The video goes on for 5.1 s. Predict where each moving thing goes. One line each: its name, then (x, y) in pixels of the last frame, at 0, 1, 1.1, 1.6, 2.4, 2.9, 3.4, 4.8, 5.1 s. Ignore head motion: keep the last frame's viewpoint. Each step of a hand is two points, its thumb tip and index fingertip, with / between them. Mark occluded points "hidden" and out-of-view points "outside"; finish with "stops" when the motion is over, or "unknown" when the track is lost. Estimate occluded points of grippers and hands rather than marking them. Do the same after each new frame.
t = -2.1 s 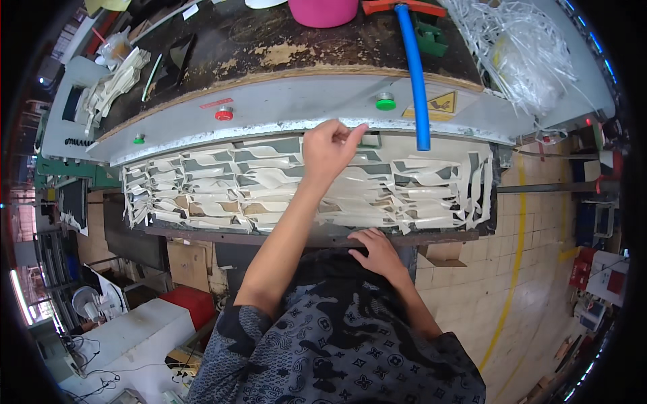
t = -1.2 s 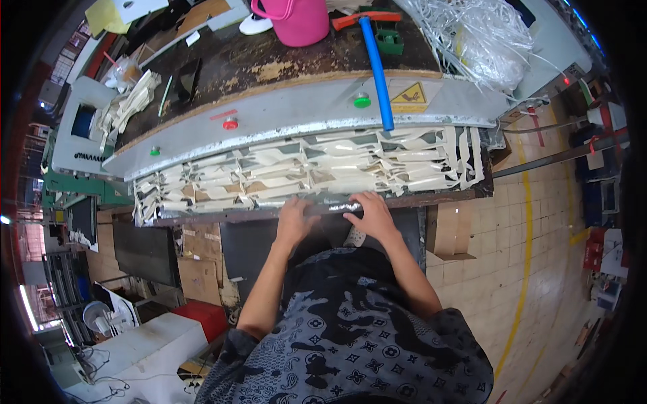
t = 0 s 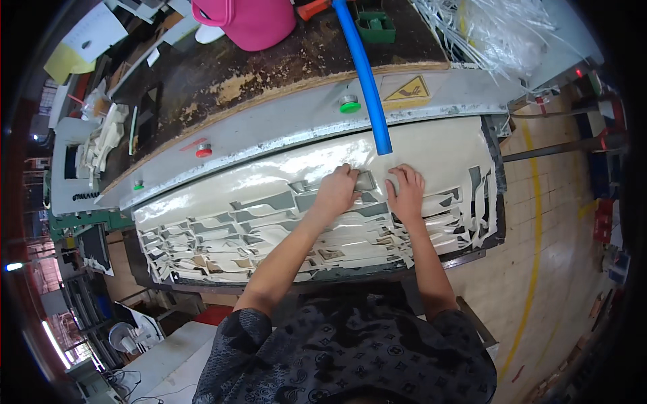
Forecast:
green metal cutting die: (362, 184) (333, 187) (330, 190) (324, 208) (204, 306) (158, 324) (147, 305) (417, 152) (412, 162)
cream cut strip: hidden hidden hidden hidden hidden (318, 219) (191, 223) (373, 170) (311, 177)
left hand: (358, 199)/(355, 177) (323, 191)/(317, 180) (324, 189)/(318, 181) (321, 204)/(320, 193) (290, 262)/(274, 251) (221, 289)/(216, 288) (198, 283)/(192, 281) (350, 183)/(351, 163) (299, 178)/(300, 169)
right hand: (388, 184)/(391, 173) (354, 194)/(352, 171) (354, 193)/(352, 171) (369, 199)/(361, 183) (272, 267)/(279, 221) (329, 198)/(320, 193) (215, 206)/(218, 204) (433, 162)/(432, 137) (437, 169)/(434, 150)

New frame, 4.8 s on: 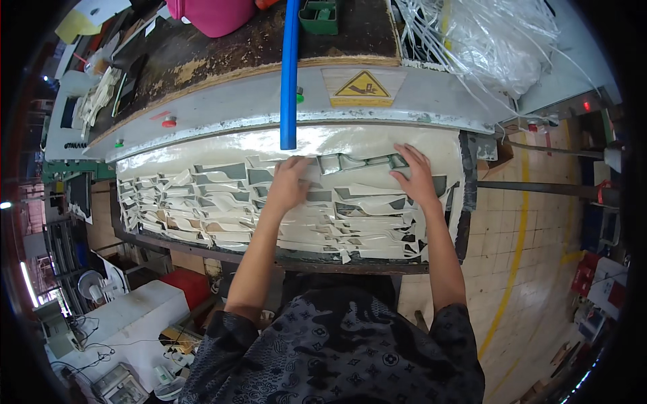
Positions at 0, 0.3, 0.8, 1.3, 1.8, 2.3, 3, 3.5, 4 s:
green metal cutting die: (359, 162) (362, 170) (362, 177) (367, 177) (365, 180) (365, 185) stops
cream cut strip: (308, 172) (245, 170) (164, 175) (180, 174) stops
left hand: (305, 175)/(308, 157) (258, 163)/(260, 155) (171, 175)/(165, 174) (184, 174)/(177, 157) (329, 186)/(321, 160) (329, 193)/(321, 180) stops
right hand: (393, 172)/(397, 147) (397, 180)/(398, 160) (400, 190)/(400, 170) (404, 194)/(406, 173) (403, 196)/(403, 177) (405, 198)/(407, 182) (414, 199)/(412, 182) (417, 198)/(414, 181) (410, 198)/(410, 178)

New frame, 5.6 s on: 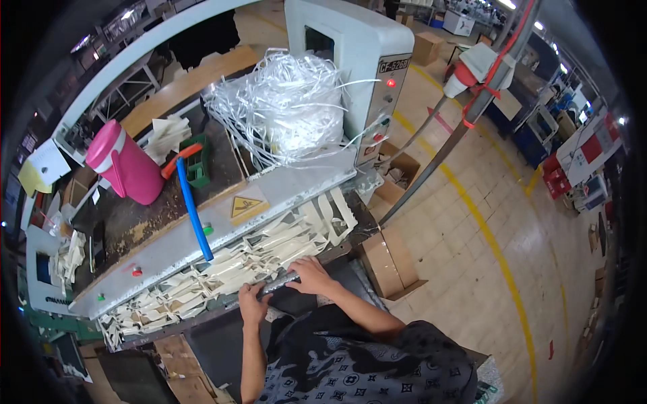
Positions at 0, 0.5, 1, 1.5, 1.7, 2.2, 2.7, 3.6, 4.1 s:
green metal cutting die: hidden hidden (308, 258) (232, 250) (243, 247) (268, 226) stops
left hand: (271, 297)/(263, 284) (279, 276)/(275, 275) (296, 265)/(294, 254) (221, 247)/(200, 246) (227, 246)/(214, 251) (247, 236)/(235, 224) (248, 243)/(232, 234) stops
right hand: (288, 284)/(290, 272) (301, 281)/(306, 279) (323, 255)/(320, 250) (268, 261)/(260, 243) (278, 247)/(267, 232) (294, 226)/(291, 214) stops

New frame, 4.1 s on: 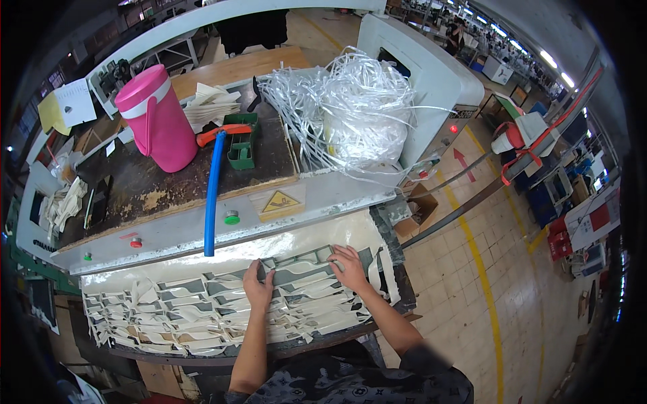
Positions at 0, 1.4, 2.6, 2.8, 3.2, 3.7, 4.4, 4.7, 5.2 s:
left hand: (272, 272)/(257, 260) (272, 273)/(259, 262) (278, 269)/(261, 256) (277, 270)/(261, 257) (275, 272)/(260, 258) (275, 272)/(259, 258) (236, 245)/(211, 246) (240, 257)/(222, 261) (288, 334)/(282, 328)
right hand: (331, 263)/(329, 257) (330, 264)/(331, 260) (336, 260)/(336, 257) (334, 264)/(336, 254) (332, 267)/(333, 255) (333, 264)/(333, 256) (319, 340)/(319, 331) stops

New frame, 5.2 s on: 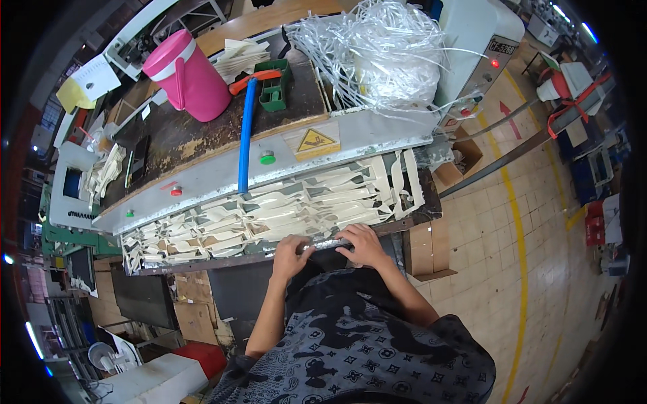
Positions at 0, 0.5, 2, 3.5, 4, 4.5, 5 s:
green metal cutting die: hidden hidden (259, 187) (182, 236) (243, 241) (221, 232) (221, 232)
sliding press table with cream cut-out sheet: (275, 214) (277, 218) (276, 248) stops
bunch of cream cut strips: hidden hidden (319, 177) (316, 203) (343, 208) (242, 229) (193, 245)
left hand: (312, 247)/(307, 241) (312, 253)/(308, 241) (272, 207)/(247, 199) (187, 257)/(193, 253) (280, 246)/(279, 229) (196, 228)/(191, 220) (188, 226)/(189, 222)
right hand: (339, 250)/(339, 238) (333, 246)/(342, 237) (324, 181)/(327, 170) (340, 190)/(336, 191) (343, 197)/(346, 193) (243, 215)/(244, 205) (198, 227)/(195, 233)

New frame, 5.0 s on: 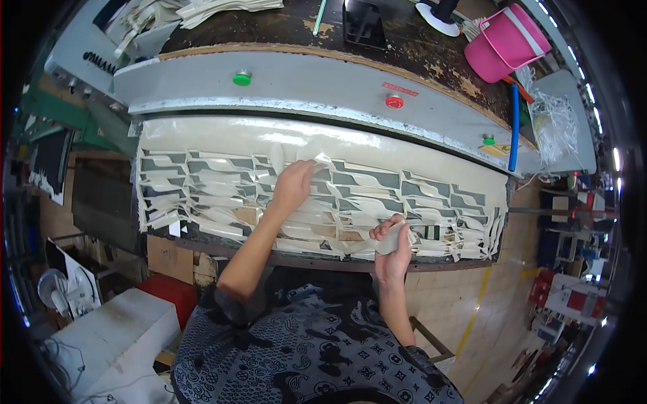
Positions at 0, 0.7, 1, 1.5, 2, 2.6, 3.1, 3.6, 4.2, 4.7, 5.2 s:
bunch of cream cut strips: (389, 238) (371, 219) (374, 220) (396, 245) (403, 235) (393, 231) (387, 243) (384, 233) (424, 226) (421, 219) (401, 247)
left hand: (312, 172)/(314, 165) (346, 207)/(346, 201) (364, 237)/(369, 231) (335, 184)/(327, 162) (384, 235)/(394, 226) (376, 246)/(386, 240) (312, 178)/(307, 171) (369, 235)/(365, 237) (397, 229)/(397, 222) (398, 238)/(413, 229) (372, 254)/(370, 219)
right hand: (415, 224)/(390, 219) (408, 218)/(367, 193) (381, 224)/(364, 202) (419, 238)/(403, 227) (391, 231)/(397, 214) (389, 235)/(387, 216) (405, 231)/(398, 219) (397, 233)/(383, 220) (428, 212)/(421, 204) (423, 206)/(410, 197) (399, 244)/(382, 233)

